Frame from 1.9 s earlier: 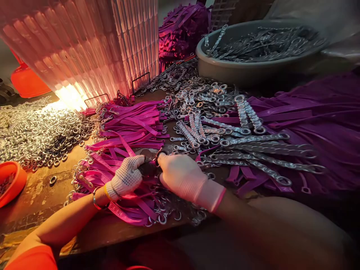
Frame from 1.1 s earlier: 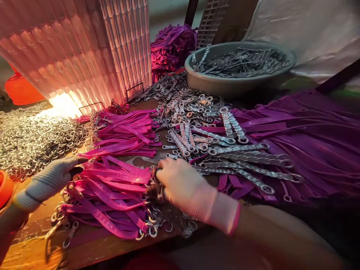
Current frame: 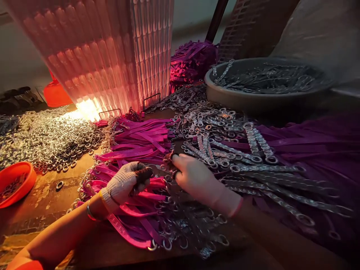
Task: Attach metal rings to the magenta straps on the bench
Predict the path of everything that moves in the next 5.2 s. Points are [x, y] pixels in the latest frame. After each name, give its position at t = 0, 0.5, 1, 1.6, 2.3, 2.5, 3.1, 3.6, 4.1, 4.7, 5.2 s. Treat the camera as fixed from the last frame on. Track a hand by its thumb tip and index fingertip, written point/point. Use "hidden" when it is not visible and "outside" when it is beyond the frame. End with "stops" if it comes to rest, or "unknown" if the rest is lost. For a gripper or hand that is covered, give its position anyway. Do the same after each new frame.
magenta strap: hidden hidden [147, 142] [147, 153] [139, 159] [131, 163] [140, 178] [139, 172] hidden hidden hidden
left hand: [154, 168]/[149, 178] [166, 177]/[163, 179] [147, 150]/[150, 150] [155, 162]/[154, 169] [162, 178]/[165, 183] [158, 178]/[160, 183] [148, 178]/[151, 181] [122, 155]/[126, 156] [158, 157]/[167, 163] [163, 166]/[165, 163] unknown
right hand: [178, 167]/[170, 167] [169, 186]/[170, 187] [196, 152]/[190, 154] [174, 172]/[165, 171] [174, 176]/[164, 173] [175, 181]/[168, 177] [176, 186]/[171, 184] [197, 164]/[190, 166] [189, 169]/[180, 168] [174, 177]/[162, 171] [178, 179]/[167, 176]

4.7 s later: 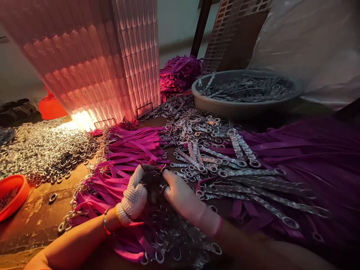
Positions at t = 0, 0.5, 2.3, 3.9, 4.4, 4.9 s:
magenta strap: hidden hidden [126, 184] [124, 172] [122, 172] [114, 166]
right hand: [165, 185]/[154, 180] [168, 187]/[159, 184] [163, 185]/[154, 185] [163, 191]/[157, 187] [167, 189]/[157, 185] [164, 194]/[157, 192]

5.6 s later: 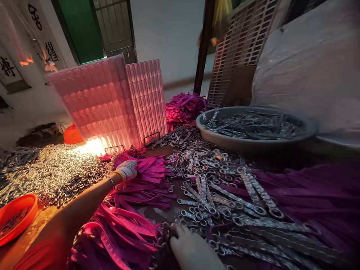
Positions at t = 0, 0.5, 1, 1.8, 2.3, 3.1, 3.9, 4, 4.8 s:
right hand: [178, 261]/[170, 247] [181, 243]/[175, 235] [191, 186]/[188, 187] [163, 207]/[153, 197] [167, 193]/[163, 185] [179, 206]/[166, 202] [174, 210]/[170, 208] [177, 203]/[172, 203] [187, 203]/[179, 201]

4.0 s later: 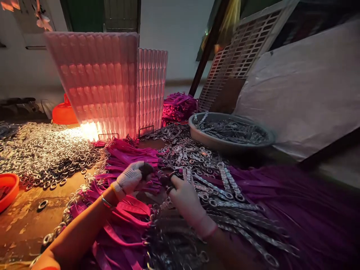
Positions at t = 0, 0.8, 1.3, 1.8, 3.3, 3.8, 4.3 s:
magenta strap: hidden [141, 163] [133, 177] [128, 177] [130, 189] [131, 183] [129, 195]
left hand: [148, 173]/[153, 172] [144, 174]/[147, 172] [152, 187]/[147, 198] [158, 192]/[150, 201] [147, 205]/[149, 211] [114, 175]/[109, 177] [106, 176]/[110, 173]
right hand: [171, 187]/[165, 187] [179, 187]/[172, 185] [167, 202]/[158, 197] [164, 198]/[161, 204] [165, 212]/[158, 206] [172, 208]/[167, 204] [203, 173]/[201, 175]

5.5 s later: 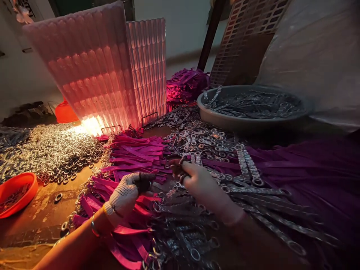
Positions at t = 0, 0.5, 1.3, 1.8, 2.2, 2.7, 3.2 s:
magenta strap: hidden hidden hidden hidden [143, 159] [142, 165] [138, 176]
patterned metal strip with eyelets: [166, 170] [160, 179] [151, 191] [149, 194] [177, 166] [160, 177] [156, 185]
left hand: [155, 184]/[155, 178] [158, 185]/[155, 169] [151, 190]/[153, 180] [152, 192]/[154, 186] [149, 167]/[150, 166] [150, 171]/[147, 177] [153, 189]/[147, 196]
right hand: [180, 171]/[170, 165] [163, 188]/[151, 173] [165, 206]/[157, 205] [162, 213]/[157, 212] [180, 174]/[175, 178] [171, 187]/[162, 184] [162, 192]/[162, 199]

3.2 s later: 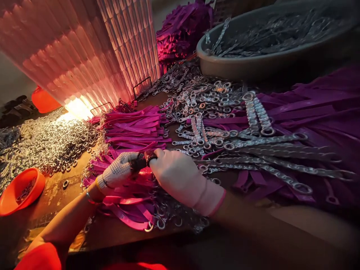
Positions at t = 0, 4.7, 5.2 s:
right hand: [158, 163]/[159, 170] [139, 172]/[140, 167] [224, 96]/[229, 91]

